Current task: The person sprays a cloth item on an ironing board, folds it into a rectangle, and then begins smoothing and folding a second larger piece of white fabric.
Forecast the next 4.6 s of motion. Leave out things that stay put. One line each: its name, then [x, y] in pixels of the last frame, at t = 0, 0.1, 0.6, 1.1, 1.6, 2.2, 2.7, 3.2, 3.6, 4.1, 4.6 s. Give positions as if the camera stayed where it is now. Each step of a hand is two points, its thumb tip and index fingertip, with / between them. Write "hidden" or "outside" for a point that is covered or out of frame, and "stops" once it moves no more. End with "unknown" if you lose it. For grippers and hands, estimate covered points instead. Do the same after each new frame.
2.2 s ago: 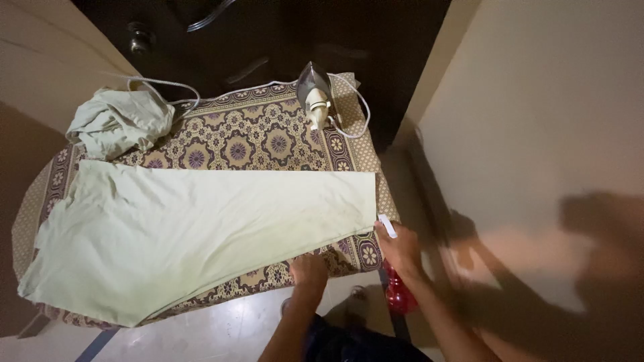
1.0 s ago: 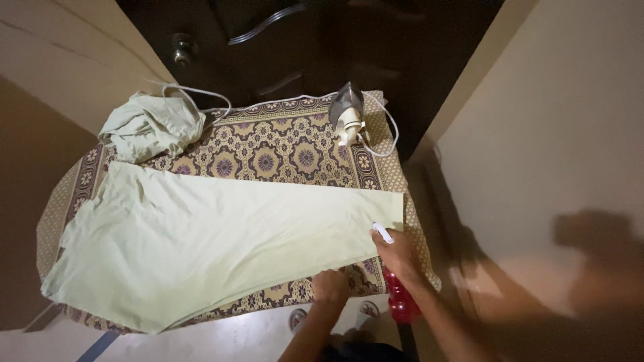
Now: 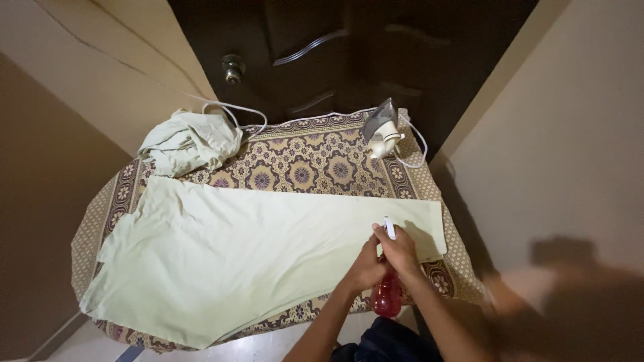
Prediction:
red spray bottle with white nozzle: [387, 279] [387, 279] [384, 271] [384, 271] [370, 271] [338, 267] [303, 261] [278, 260] [259, 259] [240, 258] [226, 254]
left hand: [399, 264]/[381, 229] [396, 261]/[387, 234] [385, 235]/[370, 236] [391, 230]/[381, 235] [366, 226]/[356, 232] [331, 222]/[324, 229] [299, 218]/[293, 224] [274, 218]/[270, 224] [257, 217]/[253, 225] [235, 215]/[232, 223] [219, 214]/[218, 221]
right hand: [377, 227]/[379, 237] [370, 229]/[373, 234] [381, 274]/[379, 264] [376, 267]/[370, 257] [365, 276]/[357, 257] [334, 272]/[330, 252] [297, 262]/[294, 243] [273, 260]/[268, 240] [254, 260]/[253, 240] [241, 259]/[237, 243] [221, 254]/[220, 234]

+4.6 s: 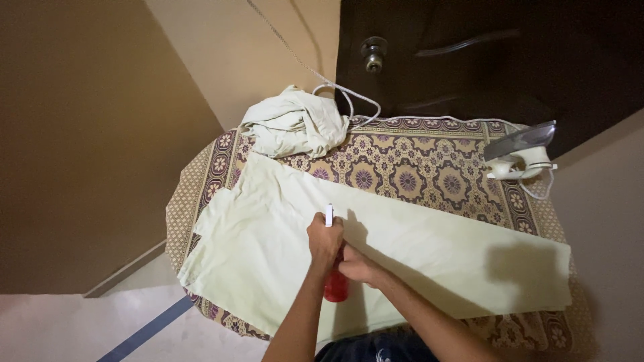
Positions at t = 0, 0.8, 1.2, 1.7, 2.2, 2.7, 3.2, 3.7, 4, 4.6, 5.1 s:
red spray bottle with white nozzle: [336, 263] [311, 251] [300, 245] [292, 245] [308, 284] [314, 306] [333, 325] [357, 342] [375, 350] [395, 337] [388, 318]
left hand: [336, 218]/[331, 224] [308, 209]/[303, 214] [296, 202]/[288, 209] [284, 202]/[277, 209] [297, 239]/[294, 249] [294, 262]/[292, 272] [301, 285]/[303, 297] [320, 305]/[320, 317] [340, 309]/[339, 322] [368, 293]/[364, 304] [365, 273]/[359, 282]
right hand: [334, 263]/[328, 238] [312, 253]/[305, 230] [301, 245]/[290, 225] [290, 246]/[282, 226] [310, 287]/[294, 264] [316, 309]/[300, 289] [336, 328]/[311, 310] [354, 351]/[327, 329] outside/[350, 340] [402, 343]/[369, 316] [391, 321]/[363, 297]

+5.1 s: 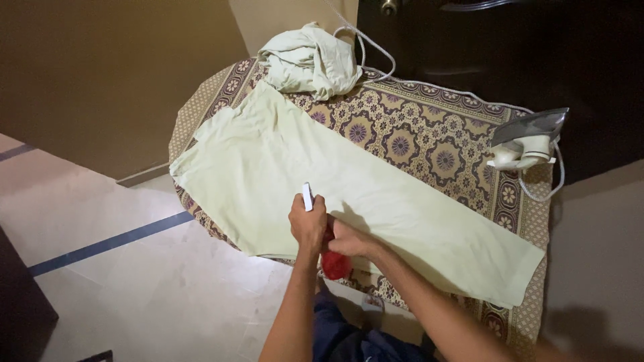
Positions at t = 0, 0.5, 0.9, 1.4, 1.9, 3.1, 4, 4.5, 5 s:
red spray bottle with white nozzle: [328, 241] [338, 250] [351, 264] [344, 275] [332, 292] [314, 292] [378, 305] [391, 313] [390, 319]
left hand: [318, 197]/[312, 205] [331, 205]/[325, 211] [347, 219]/[340, 227] [334, 226]/[327, 239] [316, 242]/[309, 253] [294, 247]/[288, 254] [376, 252]/[366, 259] [389, 258]/[377, 264] [383, 265]/[373, 270]
right hand: [330, 244]/[314, 220] [341, 252]/[326, 227] [349, 269]/[337, 241] [341, 281]/[329, 251] [332, 297]/[314, 274] [308, 297]/[297, 278] [382, 310]/[367, 285] [395, 316]/[378, 288] [394, 329]/[377, 303]

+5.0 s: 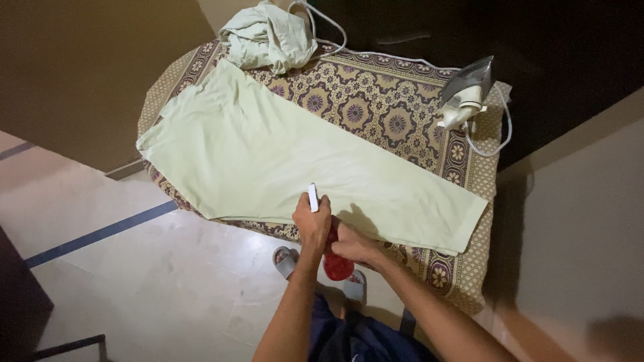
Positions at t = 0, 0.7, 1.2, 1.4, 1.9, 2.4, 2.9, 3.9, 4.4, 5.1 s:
red spray bottle with white nozzle: [332, 242] [328, 256] [350, 258] [359, 259] [375, 273] [371, 272] [312, 240] [241, 204] [287, 140] [356, 79]
left hand: [325, 196]/[318, 203] [312, 210]/[306, 222] [353, 210]/[340, 219] [363, 211]/[353, 218] [386, 224]/[375, 230] [379, 222]/[371, 230] [304, 192]/[296, 203] [216, 162]/[215, 175] [266, 143]/[243, 138] [197, 193]/[177, 192]
right hand: [334, 249]/[321, 230] [331, 261]/[317, 244] [347, 261]/[339, 239] [364, 262]/[354, 235] [380, 276]/[371, 253] [376, 278]/[370, 251] [311, 243]/[297, 221] [237, 208]/[228, 194] [277, 143]/[282, 135] [304, 106]/[313, 104]

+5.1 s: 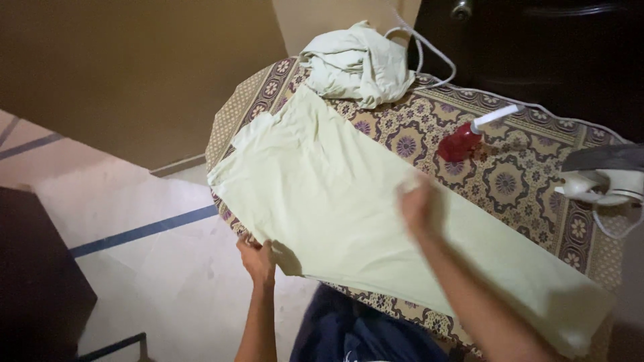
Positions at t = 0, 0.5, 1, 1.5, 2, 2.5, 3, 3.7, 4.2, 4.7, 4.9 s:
pale green-white trousers: [382, 219] [384, 226] [384, 212] [414, 218] [416, 214] [406, 212] [398, 198] [404, 211] [410, 214] [410, 212] [409, 209]
left hand: [268, 241]/[247, 235] [247, 215]/[243, 206] [235, 176]/[231, 171] [307, 116]/[303, 107] [334, 116]/[322, 94] [353, 177]/[343, 149] [383, 254]/[396, 244] [405, 274]/[409, 261] [415, 253]/[422, 244] [459, 269]/[440, 248] [445, 285]/[435, 249]
right hand: [409, 171]/[415, 167] [295, 294]/[287, 275] [323, 226]/[326, 213] [389, 167]/[399, 157] [399, 152]/[414, 143] [372, 200]/[392, 182] [440, 297]/[447, 291] [459, 312]/[463, 294] [462, 296]/[459, 293] [455, 298]/[464, 274] [482, 304]/[502, 282]

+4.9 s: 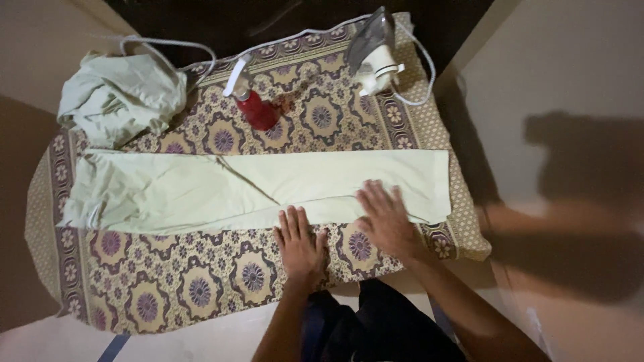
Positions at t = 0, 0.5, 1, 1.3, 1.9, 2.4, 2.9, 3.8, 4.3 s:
pale green-white trousers: [264, 188] [272, 183] [270, 186] [275, 183] [269, 184] [267, 183] [260, 182] [242, 183] [231, 185]
left hand: [323, 231]/[298, 209] [374, 228]/[373, 207] [405, 213]/[407, 197] [417, 196]/[412, 183] [440, 177]/[419, 154] [412, 162]/[401, 155] [412, 181]/[390, 149] [396, 169]/[370, 155] [364, 168]/[358, 162]
right hand: [357, 222]/[362, 191] [447, 195]/[463, 192] [432, 192]/[443, 189] [430, 189]/[438, 184] [431, 202]/[436, 194] [424, 204]/[426, 196] [406, 200]/[413, 203] [386, 200]/[395, 193] [364, 208]/[364, 200]

